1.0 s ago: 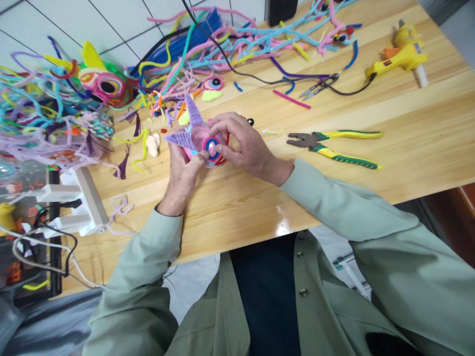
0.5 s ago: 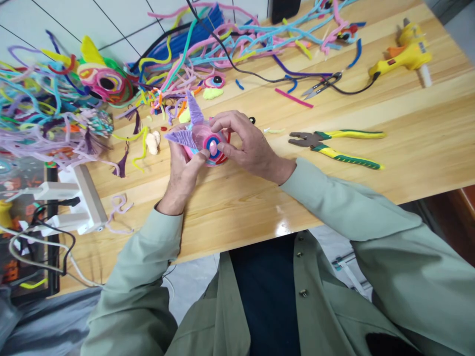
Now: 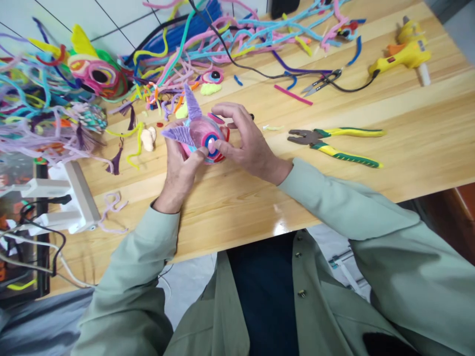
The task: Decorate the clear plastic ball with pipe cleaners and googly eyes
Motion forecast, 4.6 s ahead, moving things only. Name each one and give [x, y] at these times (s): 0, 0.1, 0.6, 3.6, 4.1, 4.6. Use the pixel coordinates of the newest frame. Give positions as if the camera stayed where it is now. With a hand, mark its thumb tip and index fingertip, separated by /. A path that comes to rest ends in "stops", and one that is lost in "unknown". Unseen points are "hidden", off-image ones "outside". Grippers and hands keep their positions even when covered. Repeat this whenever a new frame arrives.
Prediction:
pink decorated plastic ball with purple ears: [206, 139] [206, 139] [206, 138] [192, 167] [190, 167] [196, 156]
right hand: [206, 148]/[204, 115] [205, 149]/[204, 117] [206, 147]/[208, 125] [206, 180]/[200, 145] [201, 186]/[186, 141] [206, 177]/[194, 124]

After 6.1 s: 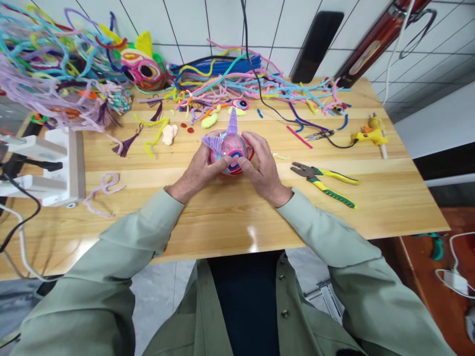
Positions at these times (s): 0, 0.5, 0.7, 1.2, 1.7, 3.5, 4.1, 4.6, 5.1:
right hand: [236, 161]/[236, 133] [235, 159]/[235, 134] [235, 159]/[234, 134] [235, 159]/[234, 134] [236, 160]/[234, 133] [218, 166]/[227, 131] [224, 174]/[233, 134] [234, 174]/[245, 131] [234, 162]/[240, 134]

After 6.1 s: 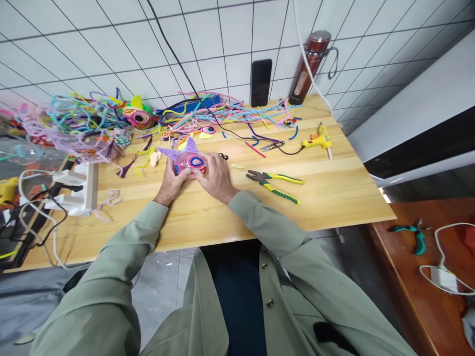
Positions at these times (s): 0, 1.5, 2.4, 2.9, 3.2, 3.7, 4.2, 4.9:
black googly eye: [226, 157] [200, 162] [199, 163] [198, 164] [198, 165] [198, 163] [201, 162] [201, 160]
left hand: [191, 168]/[182, 154] [197, 166]/[193, 149] [192, 169]/[192, 150] [192, 171]/[190, 150] [194, 172]/[190, 153] [192, 171]/[190, 150] [191, 170]/[189, 149] [196, 168]/[188, 154]
right hand: [194, 167]/[196, 154] [201, 162]/[205, 159] [203, 162]/[198, 160] [204, 163]/[197, 161] [203, 164]/[197, 163] [203, 166]/[197, 162] [217, 154]/[212, 153] [205, 162]/[215, 151]

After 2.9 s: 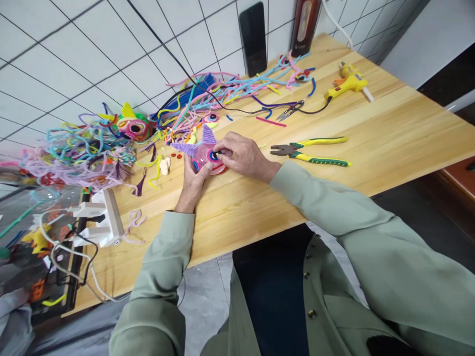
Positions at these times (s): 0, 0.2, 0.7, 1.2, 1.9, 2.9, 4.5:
black googly eye: [215, 155] [215, 155] [214, 154] [216, 153] [220, 149] [223, 148] [237, 139]
left hand: [210, 166]/[199, 145] [212, 166]/[200, 148] [209, 166]/[199, 145] [208, 165]/[197, 144] [213, 160]/[199, 150] [221, 168]/[202, 150] [224, 164]/[197, 150]
right hand: [220, 153]/[212, 153] [220, 154]/[212, 154] [220, 156]/[212, 153] [232, 136]/[226, 137] [222, 149]/[228, 136] [219, 155]/[219, 144] [239, 138]/[237, 139]

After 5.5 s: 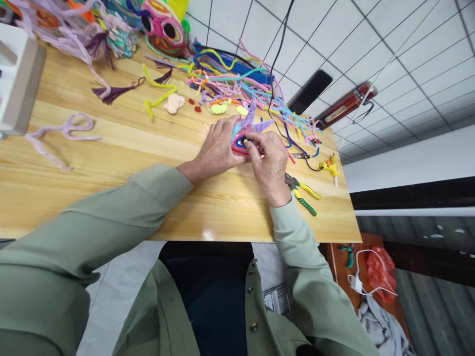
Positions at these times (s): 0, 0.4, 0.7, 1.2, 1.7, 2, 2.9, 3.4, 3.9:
pink decorated plastic ball with purple ears: [244, 140] [243, 141] [240, 140] [238, 140] [239, 138] [241, 134] [237, 112] stops
black googly eye: [243, 141] [241, 143] [243, 142] [243, 142] [247, 141] [254, 142] [248, 144] stops
left hand: [255, 160]/[243, 118] [252, 161]/[242, 118] [251, 163]/[243, 118] [248, 161]/[240, 117] [250, 164]/[240, 116] [251, 157]/[242, 109] [245, 147]/[246, 139] [247, 152]/[248, 147] [244, 150]/[246, 145]
right hand: [248, 141]/[240, 137] [246, 142]/[239, 138] [247, 142]/[240, 137] [247, 142]/[240, 137] [252, 145]/[249, 144] [253, 140]/[254, 143] [252, 143]/[252, 142] [252, 142]/[251, 145] [250, 142]/[250, 148]

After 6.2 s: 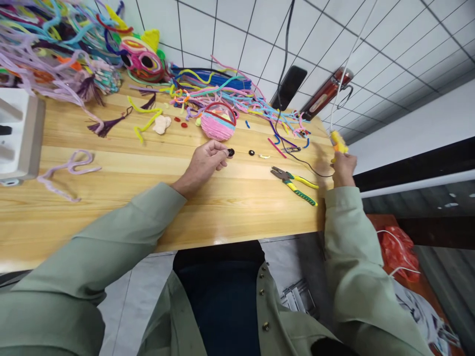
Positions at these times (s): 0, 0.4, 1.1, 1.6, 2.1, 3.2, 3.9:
black googly eye: [231, 152] [228, 150] [228, 150] [234, 155] [238, 156] [243, 159] [224, 144]
yellow hot glue gun: [339, 144] [374, 110] [278, 131] [266, 138] [264, 136] [268, 137] [266, 145]
left hand: [229, 154]/[224, 153] [226, 153]/[220, 150] [226, 152]/[227, 147] [233, 157]/[234, 149] [235, 158]/[239, 150] [245, 161]/[240, 156] [226, 145]/[222, 142]
right hand: [332, 140]/[331, 142] [332, 132]/[334, 129] [264, 145]/[261, 144] [249, 152]/[244, 147] [242, 153]/[243, 145] [247, 152]/[245, 147] [250, 157]/[247, 153]

